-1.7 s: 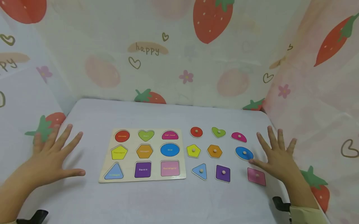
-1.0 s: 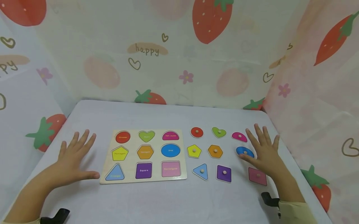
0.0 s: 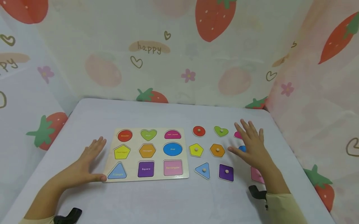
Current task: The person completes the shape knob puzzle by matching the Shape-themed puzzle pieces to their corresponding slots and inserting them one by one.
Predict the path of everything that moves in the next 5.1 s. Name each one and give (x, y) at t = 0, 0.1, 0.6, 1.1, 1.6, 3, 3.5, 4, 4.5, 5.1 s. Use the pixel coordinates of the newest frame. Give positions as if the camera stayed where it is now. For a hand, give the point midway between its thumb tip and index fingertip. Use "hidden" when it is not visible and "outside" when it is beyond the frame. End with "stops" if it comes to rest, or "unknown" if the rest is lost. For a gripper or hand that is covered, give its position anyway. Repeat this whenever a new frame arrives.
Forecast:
red circle puzzle piece: (199, 131) (199, 131) (199, 131) (199, 131) (199, 131) (198, 130) (197, 130) (192, 126) (179, 125) (158, 126)
left hand: (111, 156) (112, 156) (113, 158) (113, 160) stops
right hand: (225, 135) (223, 134) (214, 132) (204, 128) (201, 125) (195, 129) (194, 128) (188, 125) (176, 124) (156, 125)

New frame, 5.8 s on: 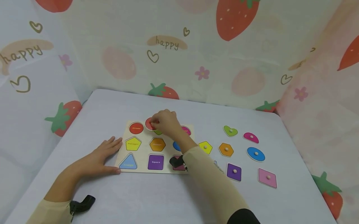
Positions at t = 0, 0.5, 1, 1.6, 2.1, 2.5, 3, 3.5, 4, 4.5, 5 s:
red circle puzzle piece: (151, 124) (143, 126) (137, 127) stops
right hand: (151, 123) (143, 124) (138, 124) (136, 125) (135, 125) (135, 125) (135, 125) (136, 125) (142, 125) (154, 126) (168, 130)

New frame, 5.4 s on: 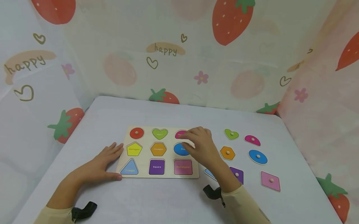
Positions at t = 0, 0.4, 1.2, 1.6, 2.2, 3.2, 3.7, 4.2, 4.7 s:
green heart puzzle piece: (232, 134) (232, 134) (232, 134) (232, 134) (231, 134) (229, 129) (219, 125) (205, 124) (193, 124)
right hand: (178, 139) (186, 138) (225, 126) (227, 130) (226, 132) (225, 127) (215, 123) (202, 122) (191, 121)

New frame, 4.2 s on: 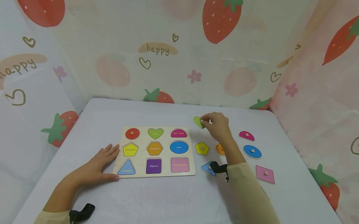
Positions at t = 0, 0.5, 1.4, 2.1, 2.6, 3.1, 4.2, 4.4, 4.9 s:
green heart puzzle piece: (200, 121) (188, 122) (167, 124) (157, 129) (154, 132) stops
right hand: (197, 120) (186, 120) (166, 122) (158, 127) (155, 129) (154, 130) (155, 131) (154, 130) (156, 127)

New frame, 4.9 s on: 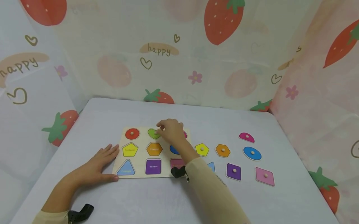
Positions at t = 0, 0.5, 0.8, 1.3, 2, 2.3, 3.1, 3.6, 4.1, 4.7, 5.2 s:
magenta semicircle puzzle piece: (247, 137) (247, 137) (247, 137) (247, 137) (247, 137) (247, 137) (246, 137) (247, 138) (246, 136) (245, 129) (243, 127)
right hand: (156, 127) (166, 126) (174, 129) (187, 134) (222, 122) (237, 123) (240, 134) (240, 135) (239, 133) (238, 128) (237, 125)

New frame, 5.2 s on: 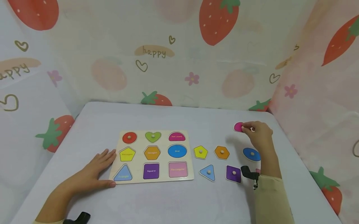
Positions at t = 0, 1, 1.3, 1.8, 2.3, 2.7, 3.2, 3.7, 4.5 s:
magenta semicircle puzzle piece: (242, 128) (227, 127) (221, 126) (203, 128) (190, 129) (181, 130) (177, 133) (176, 134) (176, 136)
right hand: (236, 126) (223, 125) (216, 126) (200, 127) (188, 128) (180, 128) (175, 130) (174, 131) (174, 133)

